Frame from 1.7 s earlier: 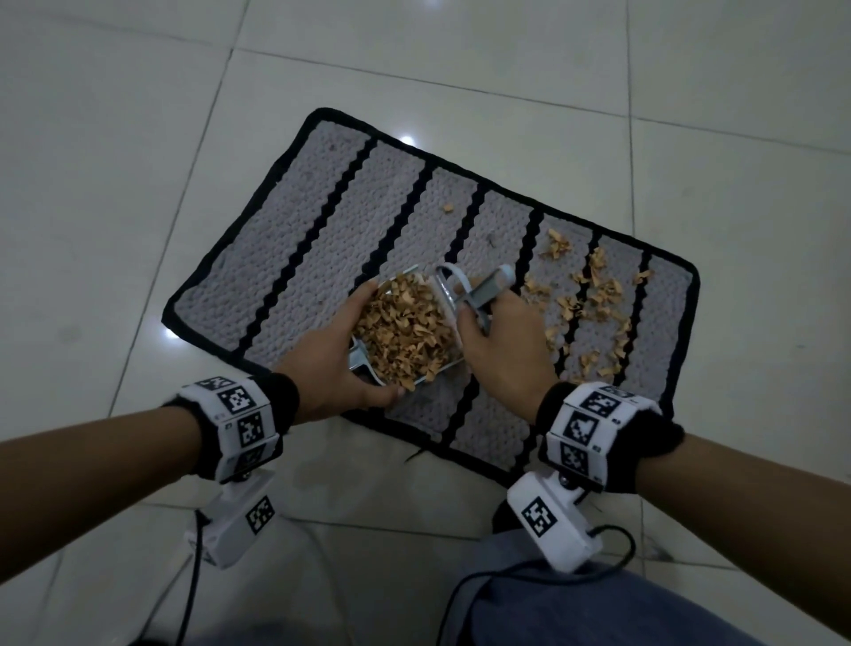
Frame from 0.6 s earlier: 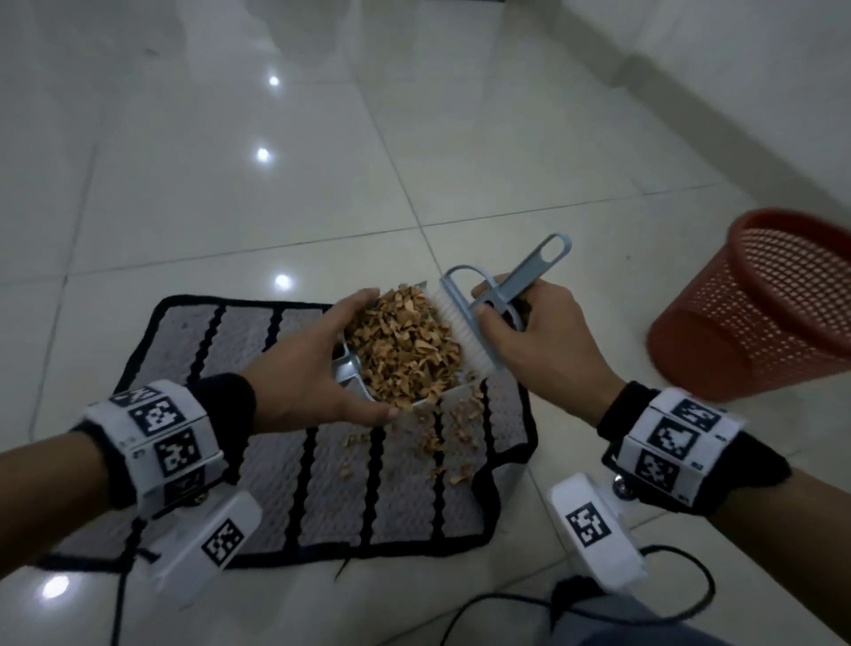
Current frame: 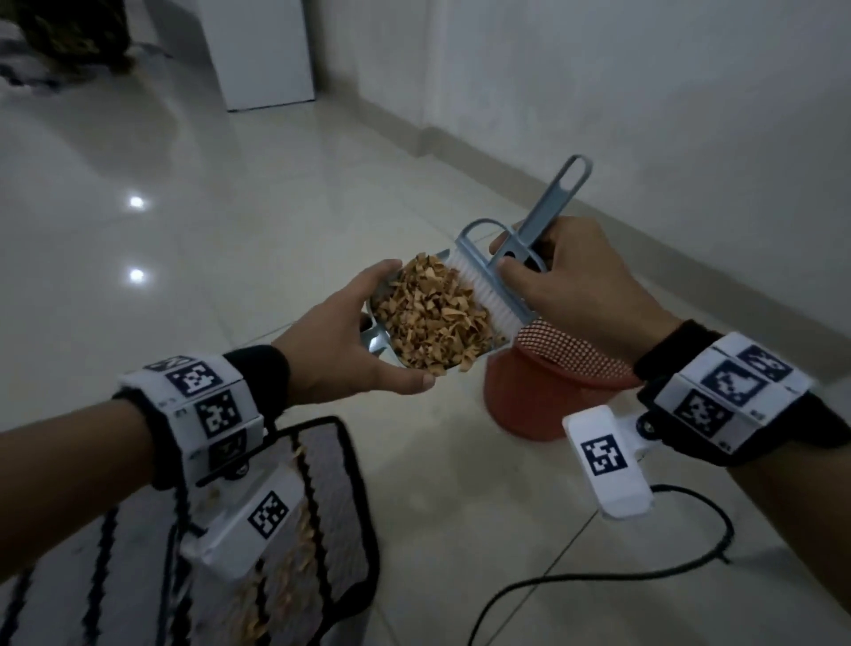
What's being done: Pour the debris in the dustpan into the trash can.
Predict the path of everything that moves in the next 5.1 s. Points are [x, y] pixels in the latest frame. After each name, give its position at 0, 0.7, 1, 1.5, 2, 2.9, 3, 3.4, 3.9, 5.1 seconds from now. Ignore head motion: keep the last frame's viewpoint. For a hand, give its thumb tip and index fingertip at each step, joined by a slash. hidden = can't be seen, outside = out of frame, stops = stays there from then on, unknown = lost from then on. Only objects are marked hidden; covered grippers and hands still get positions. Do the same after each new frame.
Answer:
small light blue dustpan: [433, 314] [567, 288] [565, 289] [559, 291] [566, 286] [573, 294] [571, 299] [587, 300] [582, 300] [546, 279]
small light blue hand brush: [508, 260] [634, 278] [627, 311] [610, 326] [621, 304] [625, 295] [617, 299] [646, 273] [650, 275] [612, 295]
tan wood chip debris: [432, 316] [591, 295] [591, 322] [602, 363] [602, 363] [602, 363] [602, 363] hidden hidden hidden
left hand: [434, 381]/[405, 263] [535, 328]/[570, 238] [528, 325]/[581, 244] [530, 320]/[573, 241] [533, 316]/[576, 233] [545, 326]/[579, 240] [547, 328]/[579, 245] [567, 339]/[585, 246] [575, 341]/[569, 246] [543, 321]/[527, 227]
right hand: [502, 254]/[499, 265] [632, 283]/[635, 279] [640, 314]/[630, 306] [635, 330]/[614, 321] [629, 308]/[617, 297] [610, 299]/[619, 302] [609, 301]/[616, 302] [643, 271]/[647, 272] [651, 268]/[669, 270] [600, 295]/[609, 290]

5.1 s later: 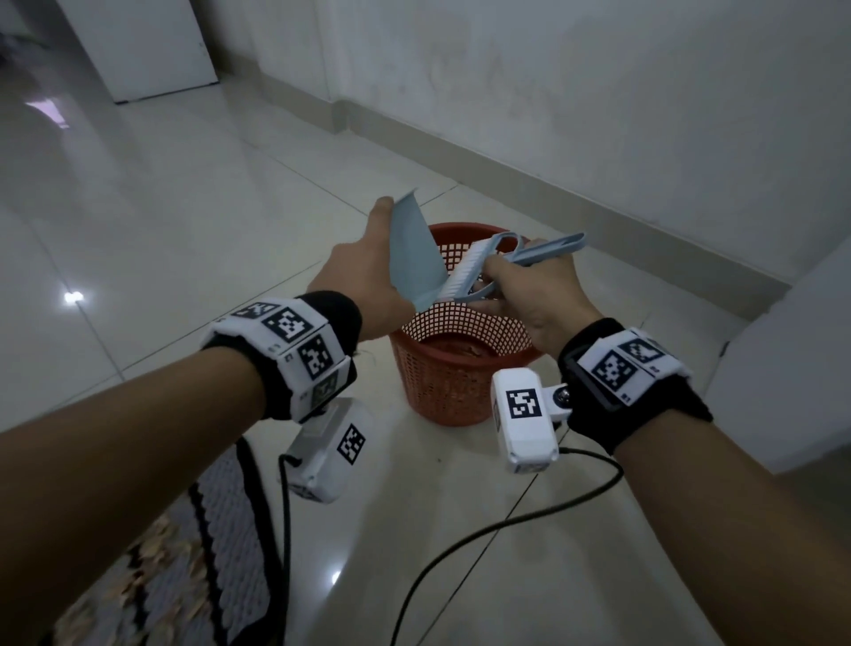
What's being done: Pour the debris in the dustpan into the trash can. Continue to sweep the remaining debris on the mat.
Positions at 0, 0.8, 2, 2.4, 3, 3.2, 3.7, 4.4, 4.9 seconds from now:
small light blue dustpan: [415, 254] outside outside outside outside outside outside outside outside
small light blue hand brush: [495, 264] [100, 337] outside outside outside outside outside [136, 512] outside
left hand: [417, 304]/[385, 197] [12, 461]/outside outside outside outside outside outside outside outside
right hand: [481, 265]/[492, 258] [88, 343]/[99, 346] outside outside outside outside outside [140, 517]/[151, 515] outside

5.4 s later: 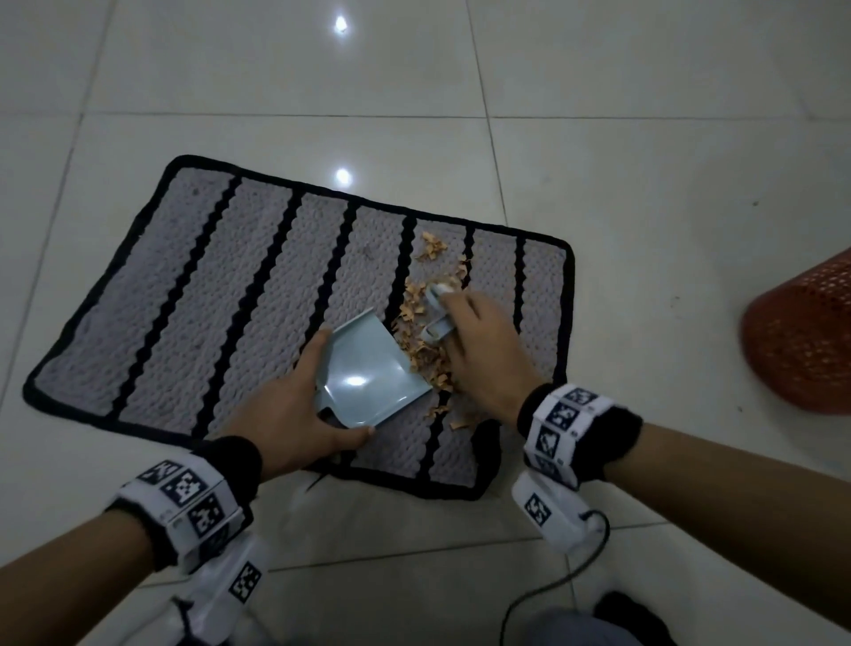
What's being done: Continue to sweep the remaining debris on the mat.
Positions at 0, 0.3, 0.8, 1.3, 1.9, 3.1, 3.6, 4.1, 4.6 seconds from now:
small light blue dustpan: [370, 373] [370, 371] [372, 372] [361, 374] [351, 377] [353, 380] [375, 386] [372, 387] [379, 386]
small light blue hand brush: [437, 313] [477, 257] [425, 296] [411, 305] [473, 397] [464, 309] [433, 264] [398, 355] [435, 264]
tan wood chip debris: [423, 330] [423, 330] [423, 330] [423, 330] [423, 330] [423, 330] [423, 330] [382, 358] [382, 389]
left hand: [369, 431]/[324, 321] [369, 430]/[325, 321] [373, 429]/[324, 320] [362, 436]/[315, 327] [348, 444]/[320, 320] [348, 446]/[313, 329] [385, 447]/[325, 339] stops
right hand: [446, 328]/[438, 293] [483, 266]/[475, 262] [438, 312]/[423, 289] [438, 318]/[412, 303] [478, 388]/[486, 397] [474, 300]/[460, 302] [461, 281]/[435, 265] [413, 376]/[400, 348] [447, 274]/[439, 264]

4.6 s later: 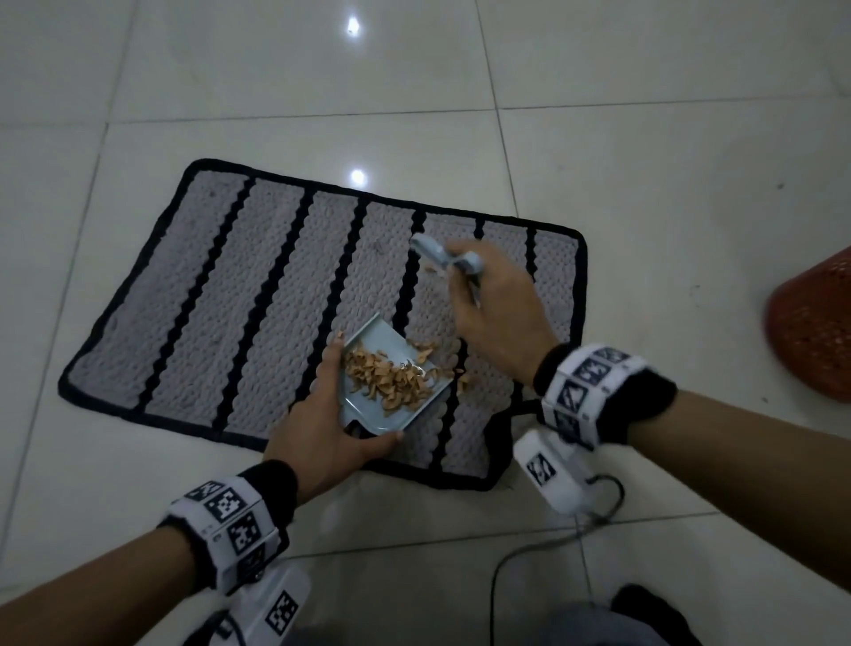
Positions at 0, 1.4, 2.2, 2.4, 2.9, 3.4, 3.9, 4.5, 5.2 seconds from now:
small light blue dustpan: [390, 378] [364, 393] [380, 392] [382, 391] [371, 392] [341, 407] [321, 420] [324, 415] [337, 413]
small light blue hand brush: [441, 256] [434, 327] [403, 361] [426, 307] [394, 383] [363, 287] [365, 369] [396, 361] [384, 350]
tan wood chip debris: [388, 378] [362, 398] [376, 396] [379, 395] [368, 398] [332, 419] [310, 435] [314, 428] [330, 426]
left hand: [398, 434]/[337, 333] [364, 459]/[323, 344] [400, 450]/[324, 355] [402, 450]/[326, 355] [402, 449]/[329, 353] [361, 468]/[286, 370] [340, 480]/[267, 386] [336, 479]/[275, 371] [356, 472]/[285, 376]
right hand: [454, 265]/[446, 256] [448, 316]/[439, 322] [428, 371]/[412, 355] [443, 311]/[436, 305] [402, 391]/[392, 371] [382, 287]/[367, 277] [392, 375]/[370, 370] [418, 351]/[403, 357] [395, 364]/[401, 366]

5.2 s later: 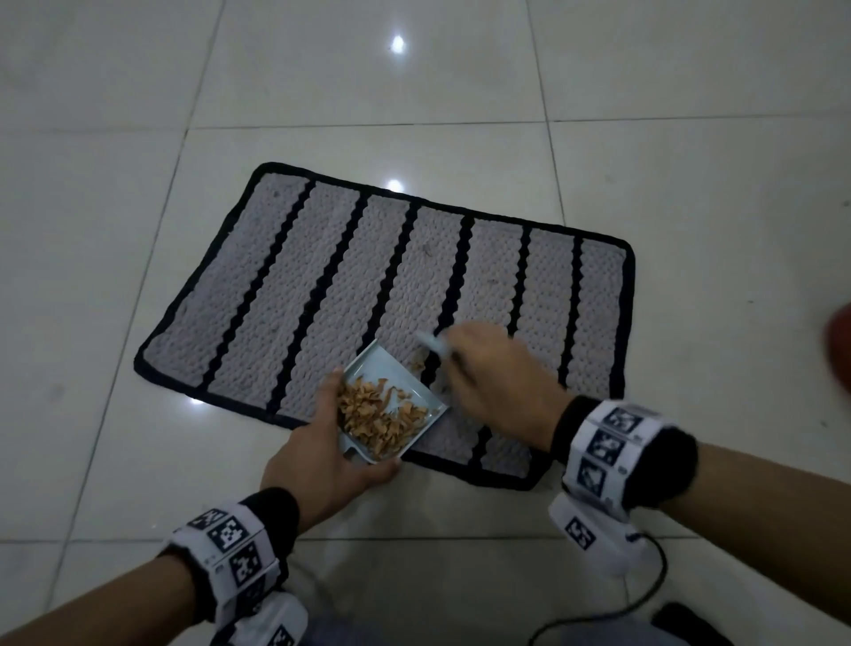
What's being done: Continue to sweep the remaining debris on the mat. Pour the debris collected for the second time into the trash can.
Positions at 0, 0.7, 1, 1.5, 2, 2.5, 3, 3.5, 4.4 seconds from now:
small light blue dustpan: [386, 404] [412, 343] [476, 222] outside outside outside outside outside outside
small light blue hand brush: [435, 345] [503, 290] [616, 173] outside outside outside outside outside outside
tan wood chip debris: [378, 416] [396, 352] [451, 235] outside outside outside outside outside hidden
left hand: [402, 461]/[338, 365] [410, 412]/[371, 295] [460, 297]/[435, 162] outside outside outside outside outside outside
right hand: [444, 359]/[450, 362] [512, 277]/[502, 279] [639, 147]/[624, 145] outside outside outside outside outside outside

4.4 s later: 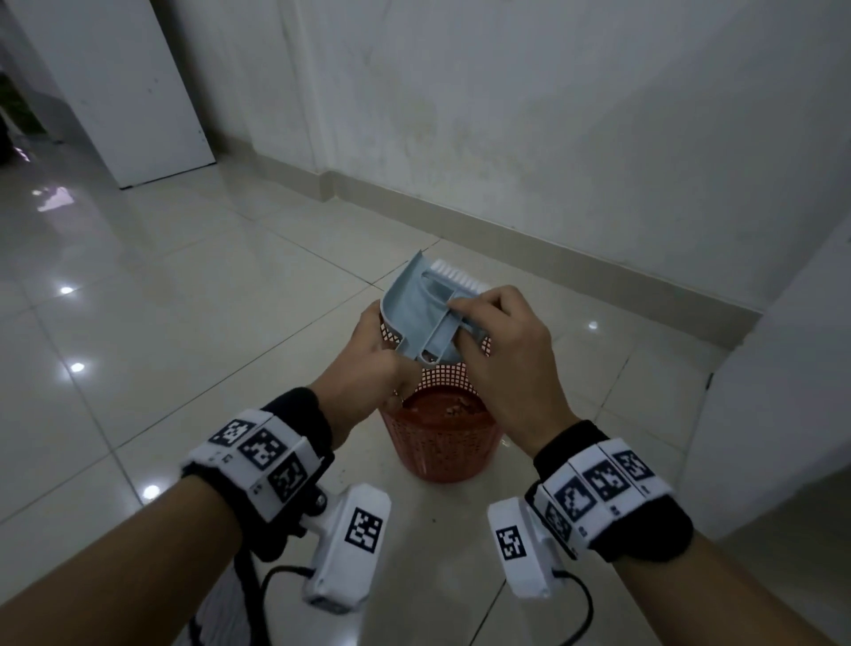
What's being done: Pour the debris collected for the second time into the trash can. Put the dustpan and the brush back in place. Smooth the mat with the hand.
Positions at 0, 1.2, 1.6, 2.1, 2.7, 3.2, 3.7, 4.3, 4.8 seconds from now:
small light blue dustpan: [420, 306] [472, 318] [523, 347] [580, 533] [579, 506] hidden hidden hidden hidden
small light blue hand brush: [445, 304] [465, 328] [517, 359] [574, 540] [572, 510] hidden hidden hidden hidden
gray mat with black stripes: [229, 613] [229, 613] [229, 613] [229, 613] [229, 613] [229, 613] outside outside outside
left hand: [412, 384]/[411, 309] [452, 369]/[437, 319] [491, 408]/[485, 347] [537, 592]/[543, 542] [543, 587]/[515, 547] outside outside outside outside
right hand: [462, 325]/[455, 296] [469, 367]/[466, 352] [536, 414]/[531, 410] [584, 595]/[574, 586] [550, 559]/[544, 533] outside outside outside outside

